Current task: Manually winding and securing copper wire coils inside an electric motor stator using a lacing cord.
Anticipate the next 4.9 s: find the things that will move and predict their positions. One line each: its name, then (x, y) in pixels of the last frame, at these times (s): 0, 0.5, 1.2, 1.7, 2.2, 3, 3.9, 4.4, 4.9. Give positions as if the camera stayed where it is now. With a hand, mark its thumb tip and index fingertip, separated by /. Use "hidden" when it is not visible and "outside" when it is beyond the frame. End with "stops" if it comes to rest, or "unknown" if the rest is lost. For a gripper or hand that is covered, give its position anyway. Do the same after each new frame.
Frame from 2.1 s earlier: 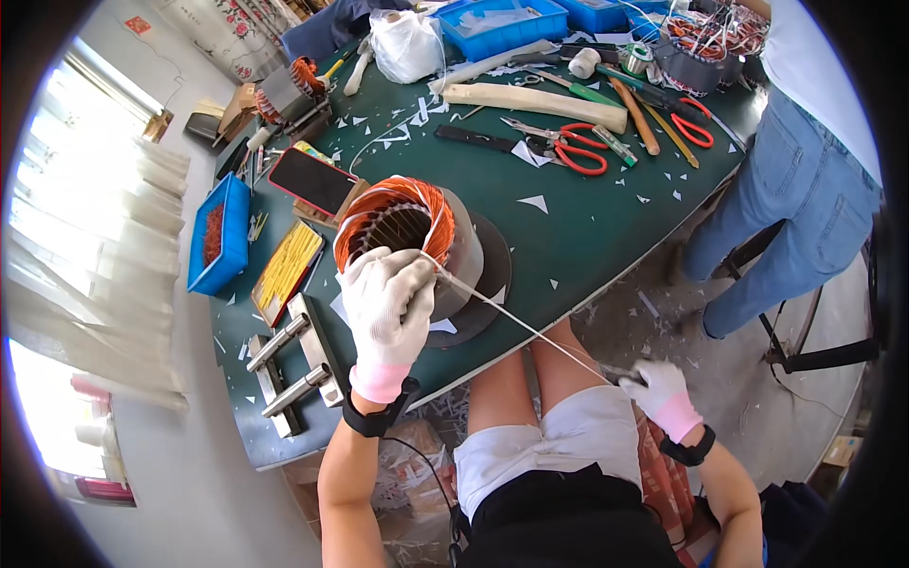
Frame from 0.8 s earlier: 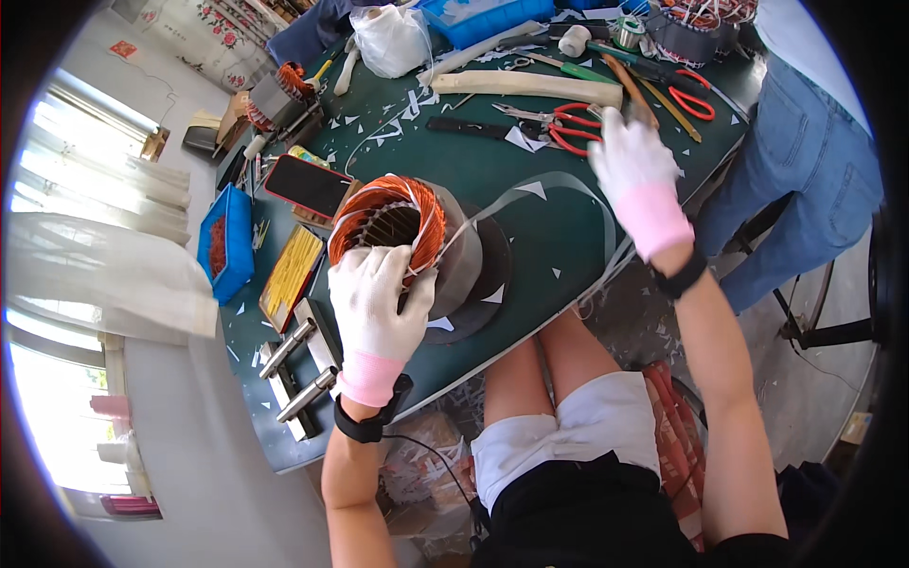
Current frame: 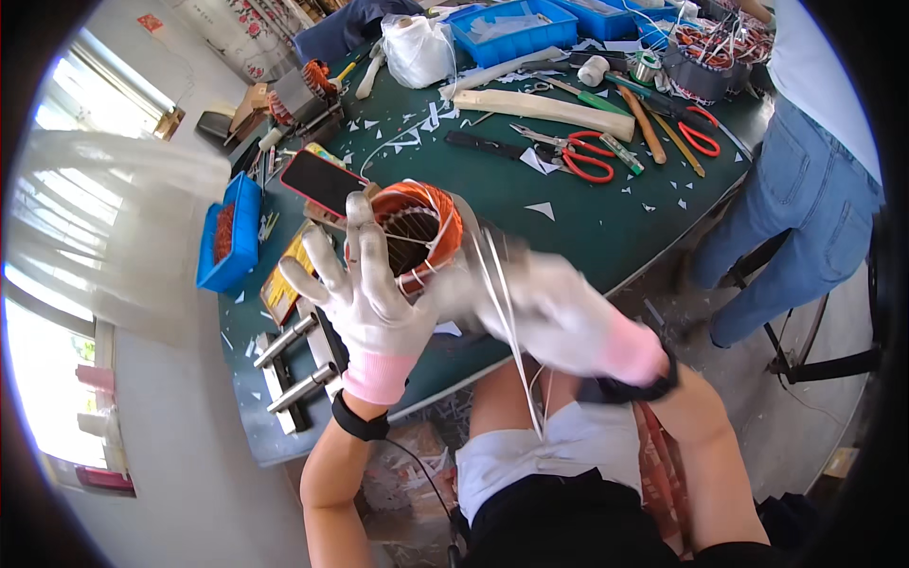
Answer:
motor stator with copper coils: (412, 241) (420, 248) (425, 245) (423, 246) (420, 238) (427, 231) (413, 243) (404, 251) (446, 228)
white lacing cord: (508, 327) (584, 351) (513, 300) (464, 304) (511, 329) (542, 326) (605, 338) (597, 348) (647, 353)
metal lacing needle: hidden hidden (602, 326) (558, 289) (484, 232) hidden hidden hidden hidden
left hand: (432, 269)/(372, 207) (437, 282)/(423, 258) (433, 285)/(441, 273) (431, 291)/(431, 288) (430, 292)/(420, 259) (432, 275)/(427, 245) (450, 275)/(440, 264) (393, 259)/(390, 234) (404, 282)/(402, 261)
right hand: (481, 337)/(458, 315) (755, 452)/(755, 443) (602, 325)/(603, 320) (475, 337)/(471, 350) (466, 246)/(461, 272) (464, 288)/(452, 242) (757, 421)/(755, 405) (841, 250)/(826, 233) (672, 314)/(674, 307)

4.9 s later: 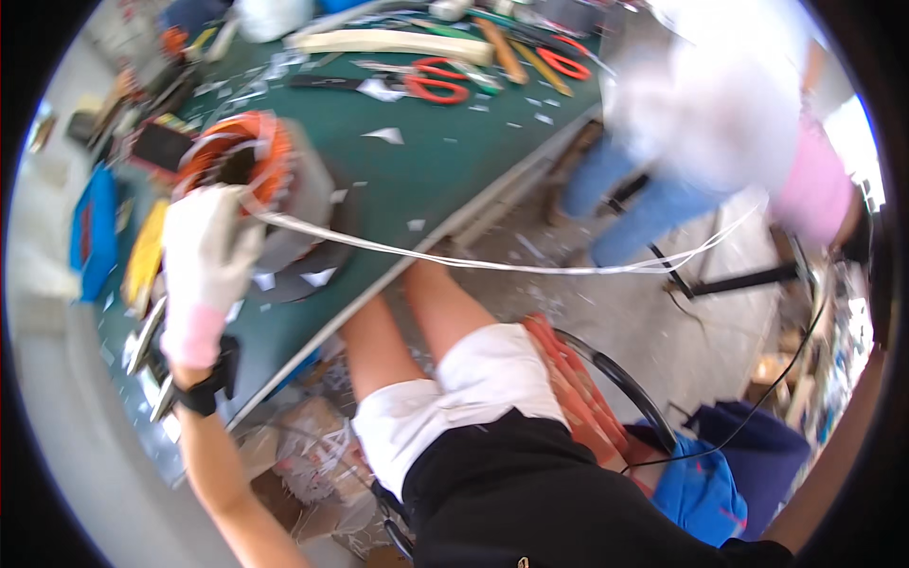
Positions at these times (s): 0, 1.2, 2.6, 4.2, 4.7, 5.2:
motor stator with copper coils: (256, 185) (214, 222) (230, 193) (236, 202) (222, 208) (239, 195)
white lacing cord: (497, 266) (465, 368) (302, 265) (323, 266) (365, 214) (417, 278)
left hand: (223, 255)/(216, 231) (180, 257)/(177, 231) (266, 232)/(254, 217) (262, 238)/(228, 191) (262, 226)/(236, 202) (265, 237)/(248, 203)
right hand: (515, 216)/(517, 210) (782, 386)/(780, 385) (288, 245)/(296, 223) (333, 258)/(321, 228) (489, 271)/(467, 256) (624, 274)/(621, 262)

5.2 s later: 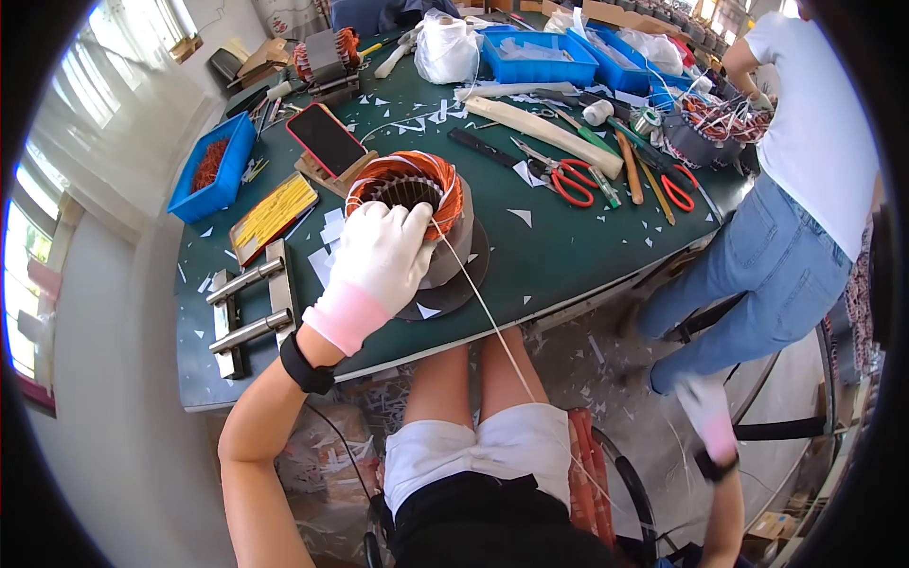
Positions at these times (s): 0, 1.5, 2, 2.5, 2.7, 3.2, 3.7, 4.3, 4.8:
white lacing cord: (504, 341) (446, 252) (462, 284) (509, 337) (468, 295) (430, 248) (464, 254) (436, 262) (474, 274)
left hand: (416, 253)/(414, 221) (423, 251)/(415, 224) (426, 241)/(416, 192) (415, 252)/(420, 239) (421, 262)/(428, 247) (423, 267)/(425, 252) (425, 266)/(432, 251) (401, 266)/(414, 250) (403, 246)/(402, 231)
right hand: (677, 399)/(679, 389) (459, 256)/(464, 213) (499, 292)/(482, 267) (670, 456)/(668, 448) (499, 286)/(502, 262) (472, 231)/(464, 249) (451, 265)/(442, 246) (460, 270)/(457, 309) (539, 225)/(538, 206)

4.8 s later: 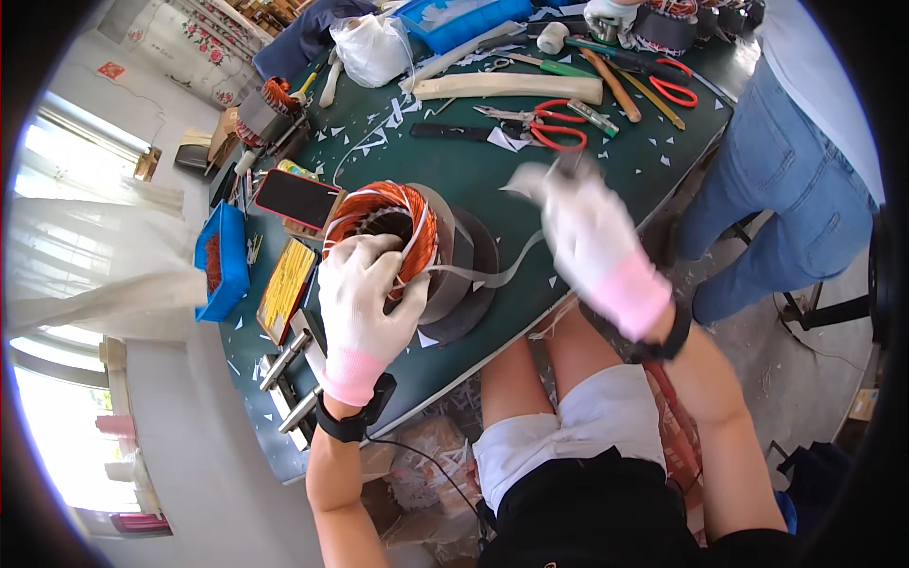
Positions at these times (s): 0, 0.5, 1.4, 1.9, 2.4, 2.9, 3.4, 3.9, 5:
motor stator with copper coils: (398, 244) (410, 243) (402, 244) (397, 241) (394, 240) (400, 240) (410, 244) (424, 221) (395, 239)
white lacing cord: (497, 275) (473, 291) (620, 326) (453, 294) (490, 317) (449, 279) (479, 312) (499, 378) (478, 299)
left hand: (413, 274)/(405, 260) (419, 280)/(387, 232) (421, 277)/(408, 259) (436, 275)/(425, 266) (427, 294)/(415, 272) (425, 283)/(409, 265) (424, 278)/(408, 260) (415, 265)/(357, 220) (432, 282)/(420, 260)
right hand: (549, 194)/(540, 174) (505, 324)/(484, 298) (798, 471)/(799, 461) (473, 308)/(457, 317) (464, 210)/(459, 241) (483, 286)/(452, 260) (508, 350)/(471, 345) (418, 276)/(396, 253) (503, 303)/(499, 265)

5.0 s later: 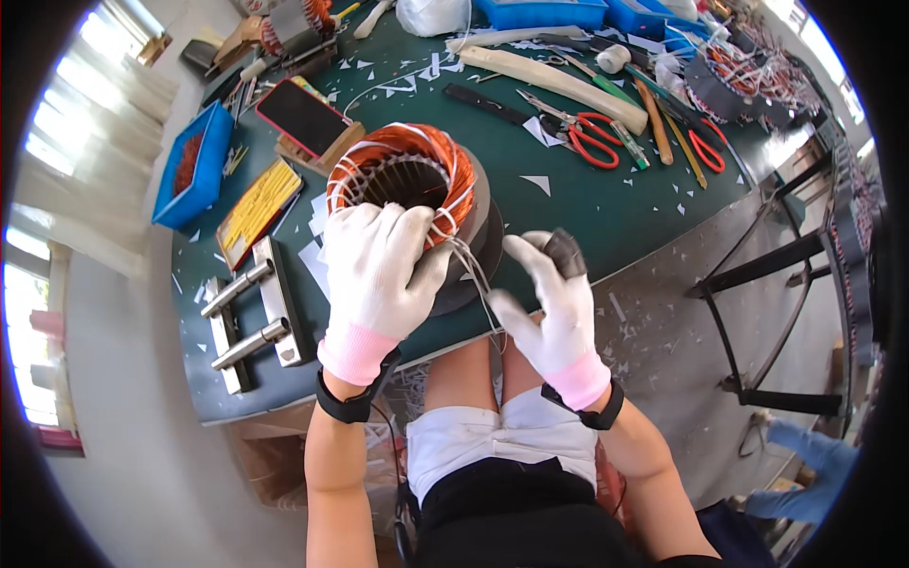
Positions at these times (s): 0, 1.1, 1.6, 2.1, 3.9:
white lacing cord: (477, 281) (481, 287) (483, 299) (467, 288) (491, 239)
metal lacing needle: hidden (471, 231) hidden hidden (440, 219)
left hand: (431, 249)/(429, 223) (439, 243)/(435, 201) (432, 241)/(435, 164) (438, 244)/(417, 150) (436, 238)/(404, 157)
right hand: (496, 292)/(508, 252) (491, 231)/(500, 223) (467, 242)/(482, 212) (474, 291)/(513, 284) (450, 246)/(447, 220)

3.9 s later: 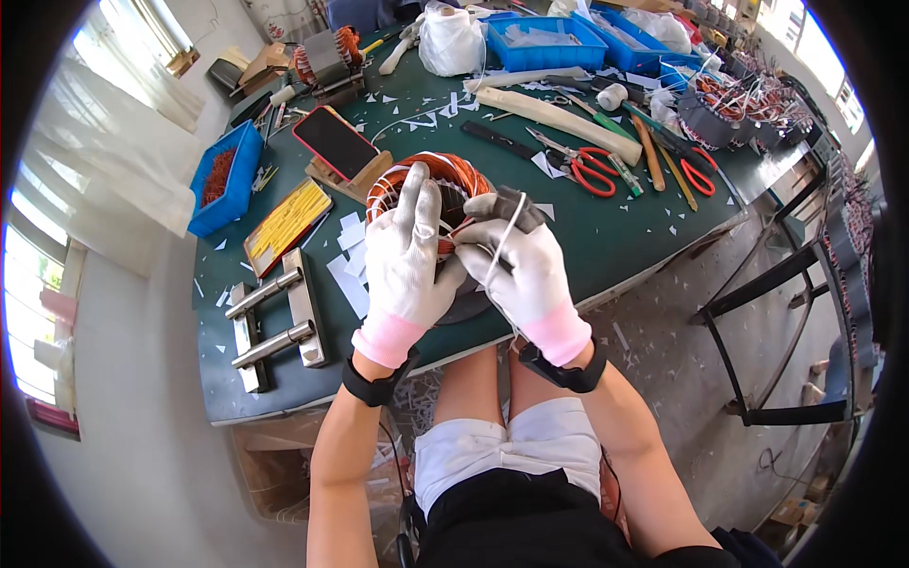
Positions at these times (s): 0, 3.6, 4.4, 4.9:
motor stator with copper coils: (433, 210) (419, 228) (428, 211) (437, 216)
white lacing cord: (500, 248) (577, 308) (531, 287) (475, 254)
metal lacing needle: (457, 230) hidden (490, 178) (486, 264)
left hand: (451, 251)/(431, 175) (415, 263)/(415, 249) (436, 263)/(437, 238) (443, 259)/(435, 241)
right hand: (465, 254)/(464, 231) (698, 213)/(692, 200) (485, 204)/(472, 226) (505, 271)/(496, 236)

